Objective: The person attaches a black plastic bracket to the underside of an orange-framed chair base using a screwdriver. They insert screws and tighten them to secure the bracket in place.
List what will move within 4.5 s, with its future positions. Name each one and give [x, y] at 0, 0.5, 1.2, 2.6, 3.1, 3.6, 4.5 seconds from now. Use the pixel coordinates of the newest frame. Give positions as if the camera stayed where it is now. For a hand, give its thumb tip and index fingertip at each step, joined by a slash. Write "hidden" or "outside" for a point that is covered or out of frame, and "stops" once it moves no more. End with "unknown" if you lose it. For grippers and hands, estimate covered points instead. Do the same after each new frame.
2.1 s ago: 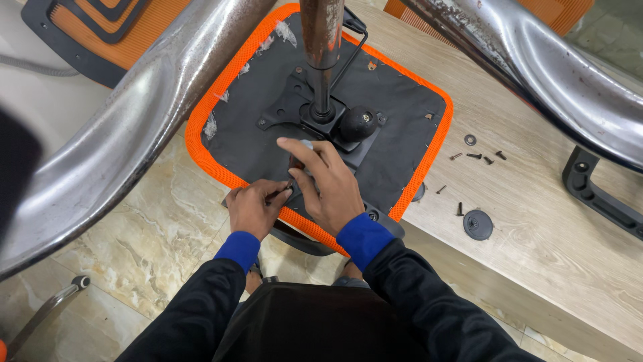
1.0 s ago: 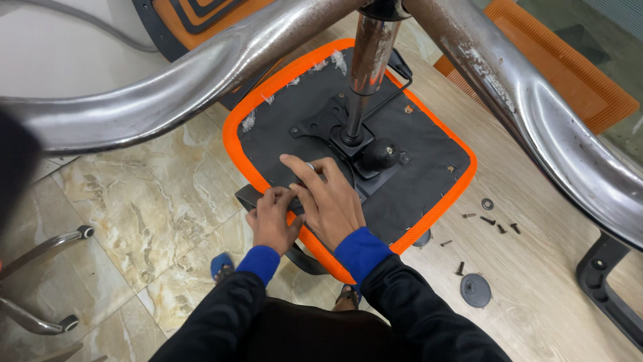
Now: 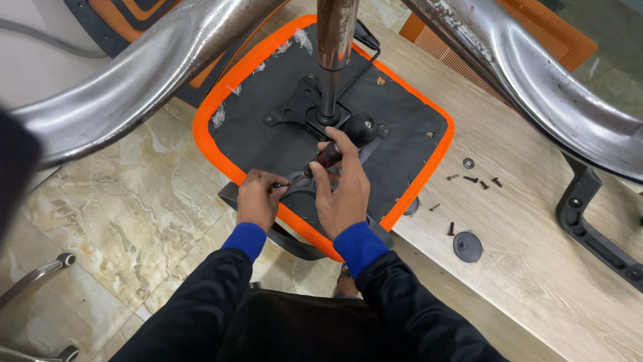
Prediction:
screwdriver with dark red handle: [320, 162] [308, 160] [290, 163] [293, 167] [293, 165] [298, 159] [297, 159]
left hand: [283, 190]/[283, 181] [288, 190]/[282, 180] [287, 191]/[282, 181] [286, 189]/[285, 179] [285, 191]/[281, 178] [280, 206]/[278, 186] [282, 214]/[280, 187]
right hand: [313, 163]/[329, 130] [301, 166]/[309, 129] [288, 170]/[279, 135] [287, 170]/[287, 135] [287, 169]/[285, 135] [293, 167]/[292, 129] [291, 164]/[287, 130]

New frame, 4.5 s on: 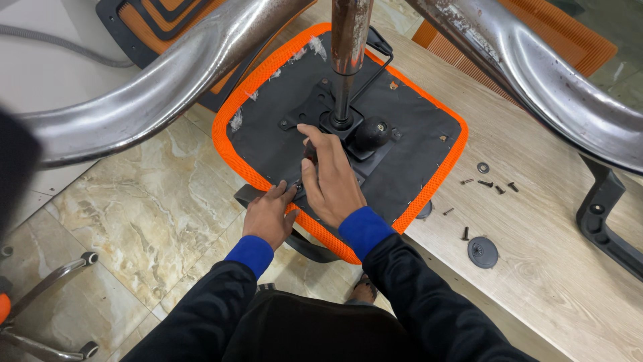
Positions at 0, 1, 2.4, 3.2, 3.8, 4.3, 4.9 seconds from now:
left hand: [294, 212]/[293, 186] [281, 225]/[289, 182] [298, 224]/[292, 184] stops
right hand: [304, 161]/[300, 127] [309, 161]/[310, 123] [313, 172]/[312, 134] [300, 162]/[300, 129] [304, 165]/[305, 134] [316, 163]/[314, 130] [310, 173]/[306, 140]

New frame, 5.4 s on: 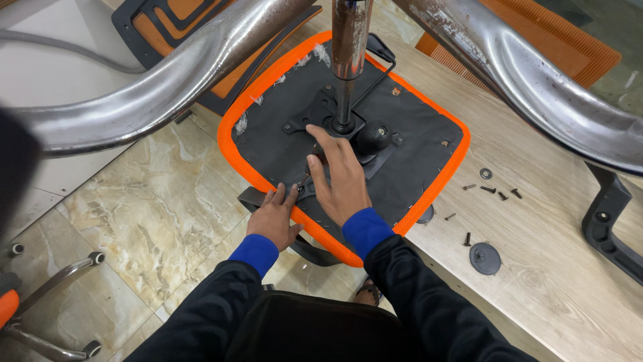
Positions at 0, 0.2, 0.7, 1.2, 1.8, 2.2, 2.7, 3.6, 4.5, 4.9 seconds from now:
right hand: [313, 159]/[310, 125] [310, 165]/[305, 129] [303, 169]/[301, 136] [313, 162]/[312, 127] [310, 166]/[311, 128] [318, 168]/[317, 129] [302, 165]/[302, 130] [299, 165]/[298, 134] [300, 169]/[305, 135] [304, 170]/[301, 141]

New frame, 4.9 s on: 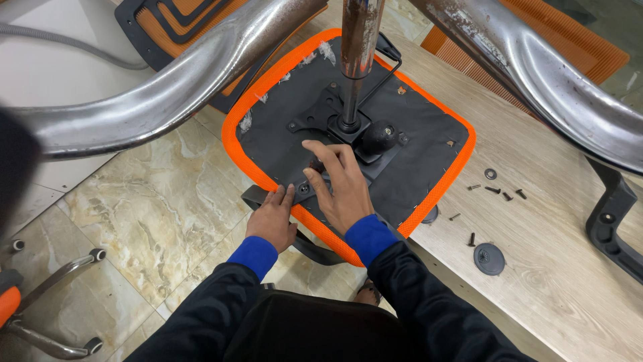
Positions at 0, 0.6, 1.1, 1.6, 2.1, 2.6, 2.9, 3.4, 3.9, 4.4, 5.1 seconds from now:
right hand: [309, 170]/[306, 141] [311, 170]/[308, 135] [304, 170]/[304, 138] [313, 160]/[314, 126] [319, 162]/[317, 123] [315, 165]/[314, 128] [321, 160]/[323, 119] [312, 159]/[310, 123] [313, 164]/[314, 131] [312, 162]/[316, 126] [309, 163]/[313, 134]

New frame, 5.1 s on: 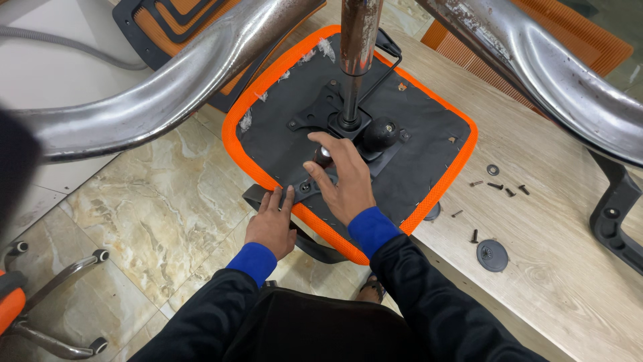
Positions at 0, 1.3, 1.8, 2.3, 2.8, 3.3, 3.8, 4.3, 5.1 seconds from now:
screwdriver with dark red handle: [323, 157] [318, 156] [285, 166] [276, 156] [260, 165] [255, 163] [281, 149] [307, 153] [318, 152]
left hand: [292, 232]/[288, 186] [319, 188]/[309, 150] [301, 175]/[286, 147] [294, 156]/[287, 154] [270, 157]/[250, 152] [250, 152]/[234, 136] [284, 149]/[270, 120] [302, 196]/[285, 164] [298, 227]/[285, 187]
right hand: [310, 163]/[313, 133] [313, 177]/[314, 134] [337, 181]/[339, 169] [340, 189]/[344, 186] [342, 189]/[344, 177] [336, 188]/[335, 181] [314, 164]/[324, 133] [305, 162]/[294, 131] [307, 157]/[305, 126]

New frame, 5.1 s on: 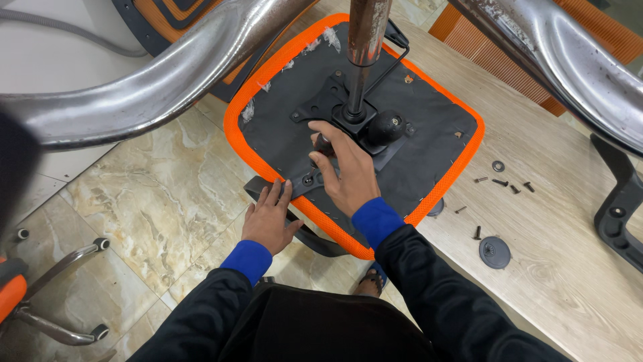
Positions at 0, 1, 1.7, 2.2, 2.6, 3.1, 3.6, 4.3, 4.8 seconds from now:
screwdriver with dark red handle: [323, 148] [330, 152] [328, 152] [327, 153] [329, 152] [335, 151] [337, 156] [332, 155] [341, 164]
left hand: [301, 223]/[288, 181] [298, 229]/[287, 180] [299, 231]/[286, 183] [300, 230]/[286, 182] [300, 230]/[285, 183] [299, 229]/[285, 185] [297, 232]/[283, 188] [300, 243]/[279, 192] [286, 249]/[281, 189]
right hand: [312, 153]/[310, 120] [323, 158]/[328, 125] [319, 159]/[320, 124] [316, 162]/[316, 126] [318, 158]/[321, 125] [334, 156]/[336, 117] [337, 160]/[336, 118] [324, 164]/[325, 130] [337, 168]/[350, 131]

